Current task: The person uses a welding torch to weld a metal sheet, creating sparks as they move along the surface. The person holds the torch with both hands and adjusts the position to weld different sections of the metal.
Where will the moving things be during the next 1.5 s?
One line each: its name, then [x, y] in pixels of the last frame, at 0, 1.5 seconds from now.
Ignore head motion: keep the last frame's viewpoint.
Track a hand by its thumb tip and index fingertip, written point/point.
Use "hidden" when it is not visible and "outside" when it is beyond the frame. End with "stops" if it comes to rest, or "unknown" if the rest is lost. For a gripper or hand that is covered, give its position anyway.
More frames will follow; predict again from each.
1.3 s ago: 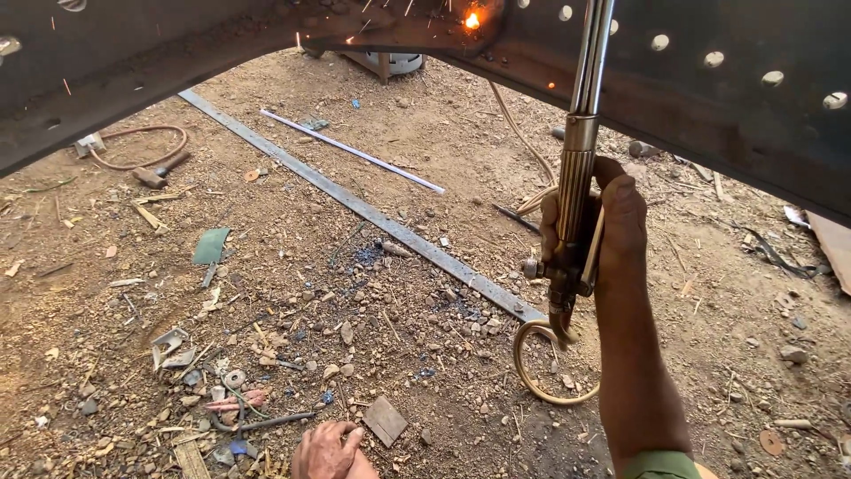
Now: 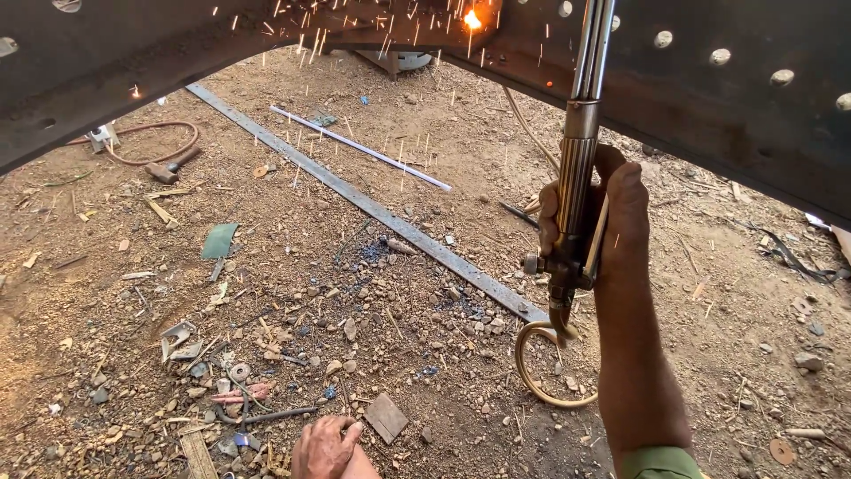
right hand: [629, 168]/[575, 154] [612, 177]/[570, 161]

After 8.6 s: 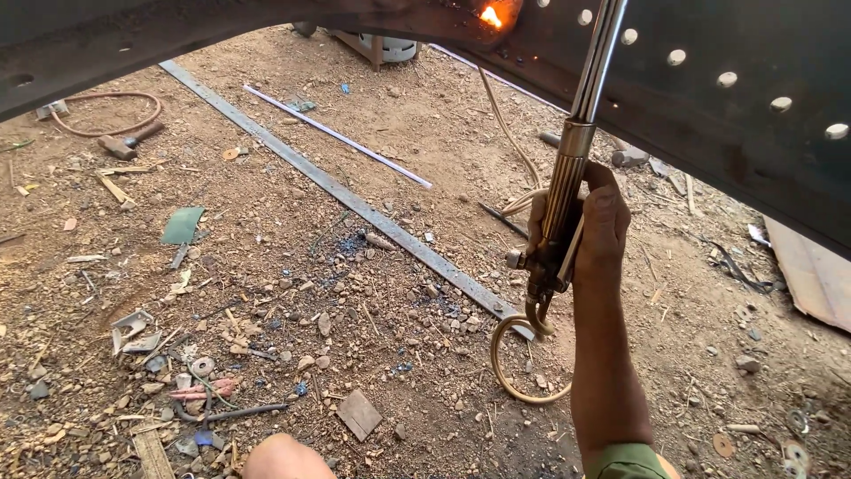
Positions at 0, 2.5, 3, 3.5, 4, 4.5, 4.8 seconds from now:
metal gas welding torch: [568, 180] [530, 183] [534, 181] [577, 204] [623, 194] [651, 179] [648, 174]
right hand: [609, 190]/[571, 165] [579, 196]/[545, 168] [579, 194]/[537, 168] [596, 217]/[584, 175] [677, 204]/[628, 165] [707, 183]/[680, 147] [688, 184]/[685, 125]

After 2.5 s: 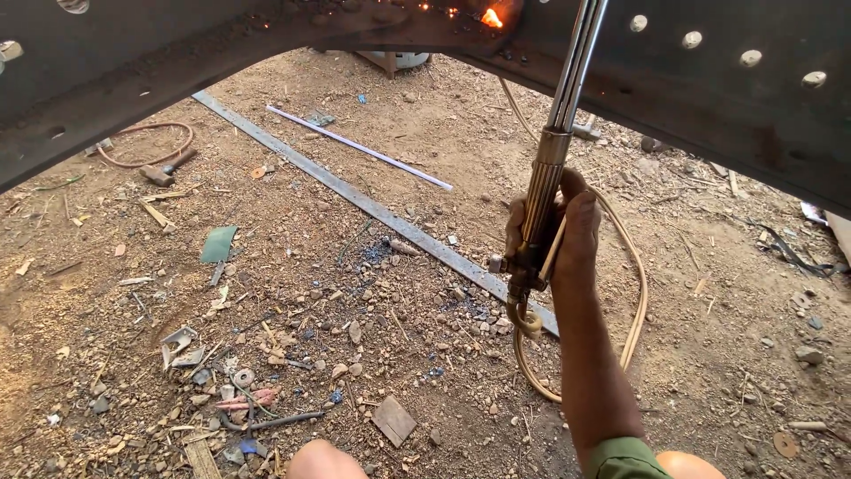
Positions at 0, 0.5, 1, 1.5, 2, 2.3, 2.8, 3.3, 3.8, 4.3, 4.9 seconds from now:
metal gas welding torch: [545, 186] [549, 184] [592, 207] [641, 194] [671, 176] [667, 171] [659, 163] [661, 170] [647, 167] [615, 174] [594, 175]
right hand: [598, 195]/[561, 169] [597, 195]/[551, 170] [612, 221]/[599, 176] [699, 203]/[645, 163] [735, 175]/[703, 138] [712, 180]/[708, 114] [677, 179]/[686, 120] [690, 192]/[687, 137] [673, 185]/[674, 133] [640, 189]/[639, 148] [618, 187]/[609, 152]

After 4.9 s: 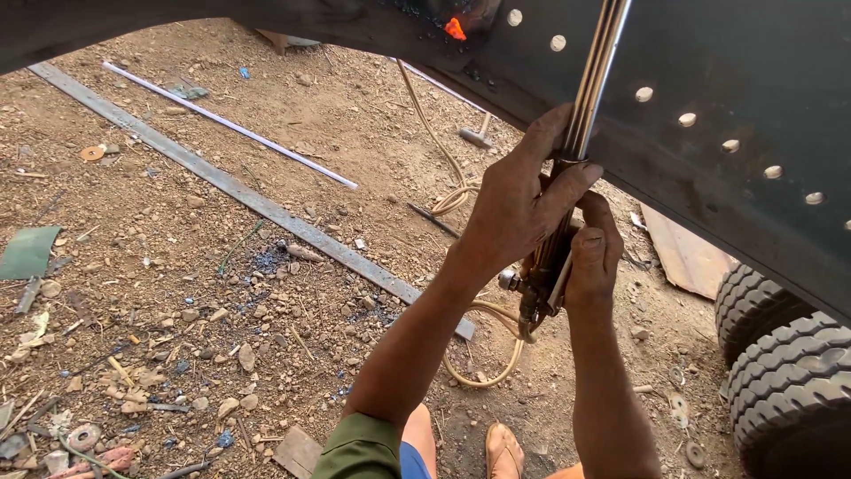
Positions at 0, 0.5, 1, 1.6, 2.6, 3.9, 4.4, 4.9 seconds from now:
left hand: [593, 170]/[578, 106] [592, 169]/[579, 106] [592, 166]/[582, 105] [588, 166]/[576, 105] [586, 167]/[577, 104] [576, 168]/[575, 107] stops
right hand: [587, 229]/[562, 185] [586, 230]/[564, 181] [582, 228]/[566, 183] [577, 229]/[563, 189] [572, 232]/[568, 186] [561, 234]/[572, 187] stops

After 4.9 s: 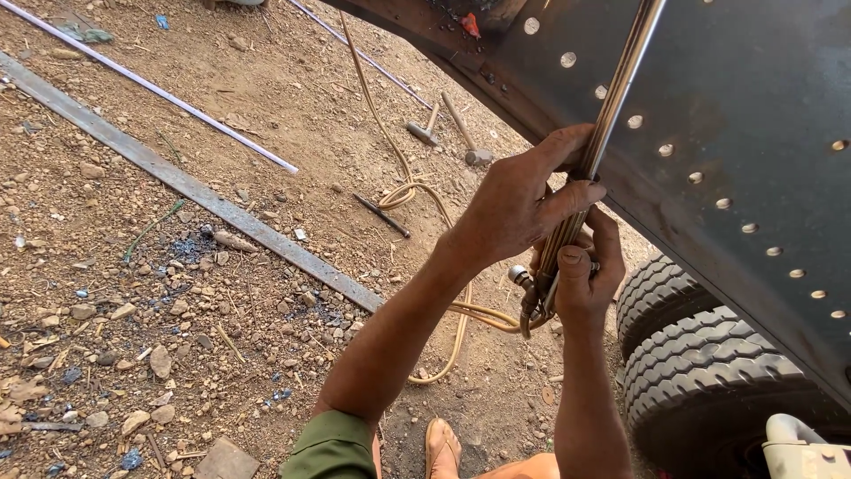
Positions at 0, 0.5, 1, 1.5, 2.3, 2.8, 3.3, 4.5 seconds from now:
metal gas welding torch: [568, 224] [570, 224] [570, 222] [571, 223] [574, 223] [575, 220] [579, 222] [588, 224]
left hand: [598, 189]/[596, 129] [599, 189]/[598, 126] [602, 191]/[600, 130] [606, 194]/[604, 131] [606, 192]/[602, 129] [604, 189]/[596, 126] [614, 189]/[608, 123] [630, 193]/[609, 121]
right hand: [571, 251]/[574, 205] [572, 249]/[581, 203] [578, 250]/[575, 205] [586, 252]/[572, 211] [584, 249]/[576, 208] [581, 246]/[582, 201] [597, 247]/[584, 200] [623, 250]/[576, 211]

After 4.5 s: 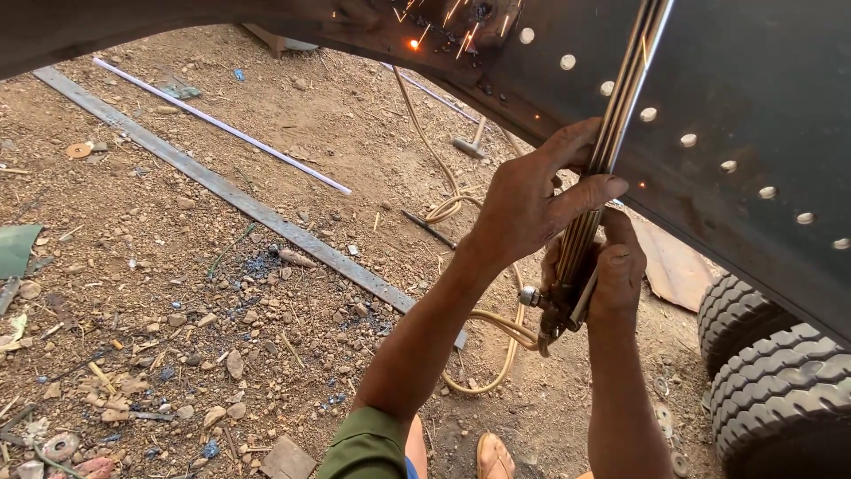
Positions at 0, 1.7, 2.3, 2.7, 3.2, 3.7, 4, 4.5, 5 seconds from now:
metal gas welding torch: [584, 224] [592, 211] [753, 227] [833, 216] [809, 188] [809, 190] [808, 189] stops
left hand: [617, 188]/[598, 119] [601, 175]/[602, 119] [730, 209]/[745, 144] [801, 197]/[835, 138] [772, 164]/[806, 107] [780, 169]/[811, 114] [774, 171]/[809, 116] [772, 164]/[807, 114] [771, 162]/[804, 114]
right hand: [615, 248]/[579, 212] [589, 248]/[604, 203] [767, 270]/[778, 171] unknown

